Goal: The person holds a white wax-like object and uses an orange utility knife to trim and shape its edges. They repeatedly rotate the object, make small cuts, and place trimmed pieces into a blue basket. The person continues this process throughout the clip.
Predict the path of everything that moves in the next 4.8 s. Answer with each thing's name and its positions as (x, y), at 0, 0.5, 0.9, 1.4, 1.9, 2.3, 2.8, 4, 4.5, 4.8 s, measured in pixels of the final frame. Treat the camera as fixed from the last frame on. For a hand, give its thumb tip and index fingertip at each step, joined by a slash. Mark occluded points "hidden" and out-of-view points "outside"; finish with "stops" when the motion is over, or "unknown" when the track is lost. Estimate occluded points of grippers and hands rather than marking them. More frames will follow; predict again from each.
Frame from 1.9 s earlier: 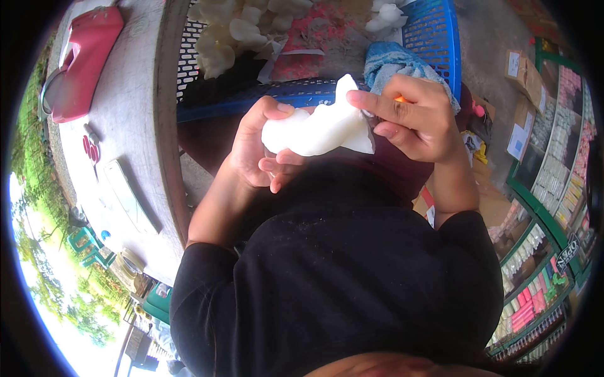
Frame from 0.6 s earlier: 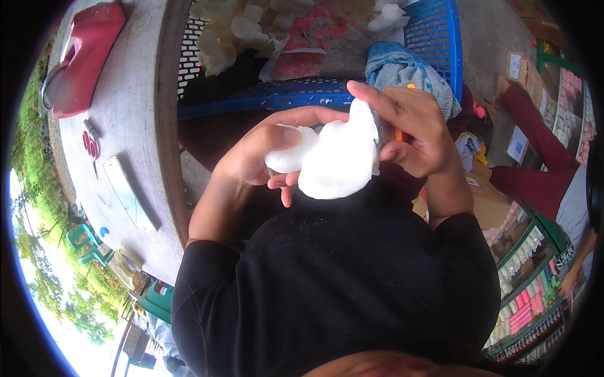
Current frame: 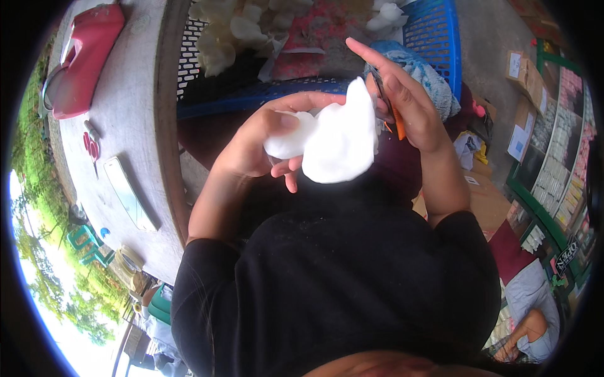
orange utility knife: (394, 113) (381, 95) (379, 118) (373, 131) (395, 127) (388, 137) (377, 125) hidden (385, 98) (398, 81)
white cross-shaped wax candle: (329, 137) (319, 90) (309, 107) (315, 123) (313, 125) (312, 140) (318, 142) (324, 162) (302, 92) (298, 94)
left hand: (282, 115)/(337, 102) (292, 83)/(322, 89) (309, 123)/(306, 94) (315, 156)/(312, 107) (296, 133)/(311, 109) (306, 154)/(312, 128) (300, 143)/(317, 129) (304, 122)/(328, 142) (296, 96)/(298, 82) (280, 93)/(291, 80)
right hand: (390, 94)/(356, 52) (354, 86)/(341, 63) (378, 133)/(348, 62) (368, 145)/(345, 77) (405, 103)/(350, 67) (372, 153)/(343, 104) (380, 134)/(346, 104) (369, 179)/(372, 134) (379, 35)/(355, 56) (396, 33)/(362, 30)

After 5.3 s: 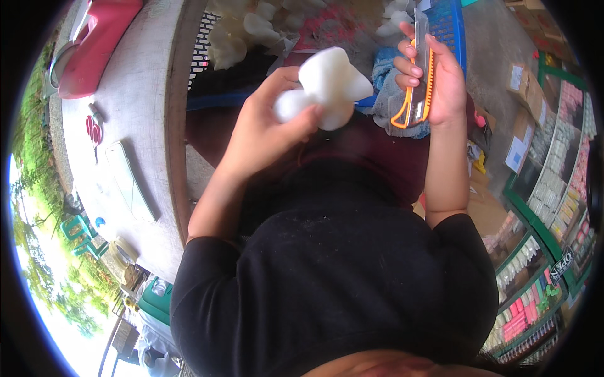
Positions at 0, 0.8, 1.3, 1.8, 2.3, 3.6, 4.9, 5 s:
orange utility knife: (418, 75) (404, 74) (411, 75) (397, 72) (380, 74) (392, 83) (368, 121) (370, 120)
white cross-shaped wax candle: (324, 90) (291, 62) (277, 52) stops
white angel-shaped wax candle: (394, 25) (394, 25) (400, 18) (336, 17) (301, 39) (307, 57) stops
left hand: (317, 105)/(314, 78) (289, 43)/(284, 18) (392, 38)/(397, 27) (322, 31)/(324, 31) (271, 51)/(307, 52) (275, 66)/(312, 66) (296, 51)/(286, 29) (296, 51)/(291, 30)
right hand: (431, 43)/(403, 33) (414, 47)/(408, 42) (416, 50)/(411, 42) (412, 35)/(374, 32) (361, 78)/(367, 28) (366, 88)/(364, 36) (344, 134)/(352, 101) (344, 134)/(353, 97)

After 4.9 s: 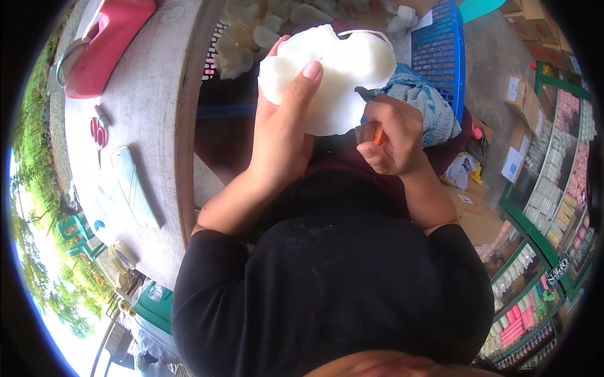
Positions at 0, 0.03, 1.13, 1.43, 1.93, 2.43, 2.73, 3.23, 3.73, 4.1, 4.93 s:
orange utility knife: (376, 134) (378, 133) (425, 91) (400, 126) (397, 133) (423, 129) (460, 133) (421, 90) (383, 49) (385, 51) (366, 57)
white cross-shaped wax candle: (288, 61) (288, 61) (288, 61) (288, 61) (288, 61) (288, 61) (288, 61) (288, 61) (299, 52) (318, 57) (328, 49)
white angel-shaped wax candle: (327, 78) (328, 78) (359, 90) (320, 67) (318, 78) (370, 113) (407, 137) (371, 75) (370, 70) stops
left hand: (313, 66)/(301, 41) (314, 66)/(306, 42) (339, 88)/(357, 76) (324, 93)/(316, 48) (327, 113)/(320, 56) (367, 126)/(374, 99) (381, 147)/(391, 129) (345, 68)/(355, 72) (305, 78)/(308, 51) (325, 79)/(314, 37) (334, 65)/(315, 30)
right hand: (354, 146)/(361, 114) (354, 146)/(362, 110) (412, 70)/(395, 53) (397, 135)/(393, 58) (394, 156)/(382, 64) (403, 151)/(399, 80) (457, 144)/(422, 98) (391, 85)/(387, 57) (377, 62)/(380, 50) (384, 60)/(389, 49) (365, 56)/(368, 49)

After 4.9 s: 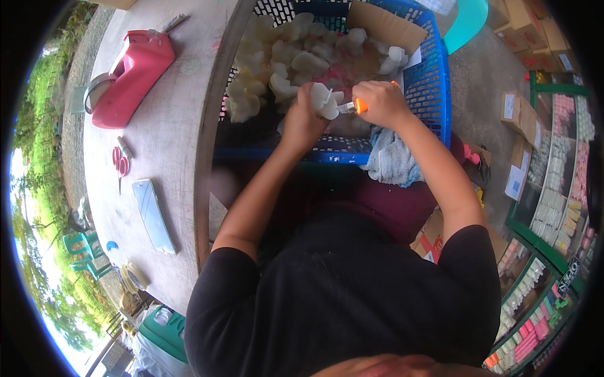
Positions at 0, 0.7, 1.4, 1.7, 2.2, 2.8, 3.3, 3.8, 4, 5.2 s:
orange utility knife: (360, 106) (343, 109) (372, 76) (383, 77) (378, 57) (357, 102) (353, 100) (351, 104) (352, 104) (337, 104)
white cross-shaped wax candle: (325, 101) (320, 97) (314, 96) (316, 99) (307, 97) (310, 103) (307, 102) (308, 106) (316, 106) (304, 102)
left hand: (331, 115)/(313, 83) (325, 110)/(308, 83) (325, 109)/(301, 82) (310, 91)/(312, 86) (308, 93)/(308, 80) (303, 105)/(309, 88) (287, 92)/(296, 90) (291, 92)/(300, 92) (304, 97)/(306, 96) (289, 94)/(287, 95)
right hand: (358, 104)/(360, 97) (345, 113)/(345, 103) (368, 80)/(373, 76) (384, 66)/(377, 66) (385, 63)/(375, 57) (348, 109)/(356, 99) (357, 103)/(358, 98) (348, 109)/(352, 102) (349, 110)/(351, 102) (337, 109)/(338, 103)

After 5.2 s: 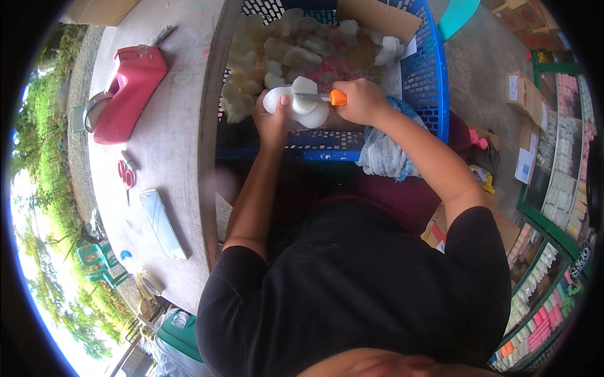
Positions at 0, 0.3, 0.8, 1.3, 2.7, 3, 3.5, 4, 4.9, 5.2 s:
orange utility knife: (336, 98) (336, 95) (348, 82) (346, 85) (374, 57) (373, 68) (371, 63) (367, 78) stops
white cross-shaped wax candle: (298, 102) (300, 104) (307, 103) (316, 118) (330, 118) stops
white angel-shaped wax candle: (359, 109) (359, 109) (359, 109) hidden (377, 95) (355, 86) (332, 71) (332, 73) (322, 67) (323, 72)
left hand: (285, 93)/(284, 94) (287, 93)/(285, 96) (286, 94)/(285, 96) (295, 108)/(288, 102) (377, 94)/(359, 78) (357, 96)/(344, 74) (333, 78)/(333, 68) (332, 88)/(327, 65) (323, 78)/(320, 68) (315, 73)/(317, 70)
right hand: (336, 103)/(337, 97) (340, 100)/(340, 95) (343, 90)/(345, 86) (346, 92)/(348, 90) (369, 61)/(374, 60) (360, 66)/(362, 69) (361, 68)/(365, 64) (364, 80)/(368, 74) stops

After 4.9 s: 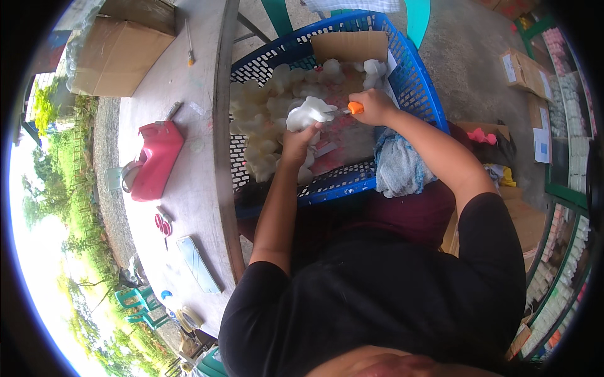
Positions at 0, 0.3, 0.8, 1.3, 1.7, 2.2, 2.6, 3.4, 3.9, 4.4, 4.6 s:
white angel-shaped wax candle: (311, 115) (312, 119) (310, 120) (316, 121) (335, 135) (323, 129) (326, 127) (322, 124) (317, 120) (322, 123) (340, 131)
left hand: (316, 123)/(313, 114) (308, 120)/(311, 116) (298, 117)/(313, 114) (309, 126)/(315, 112) (326, 141)/(335, 123) (323, 131)/(327, 116) (320, 128)/(328, 115) (329, 133)/(325, 117) (326, 130)/(316, 113) (331, 133)/(320, 115) (340, 143)/(333, 121)

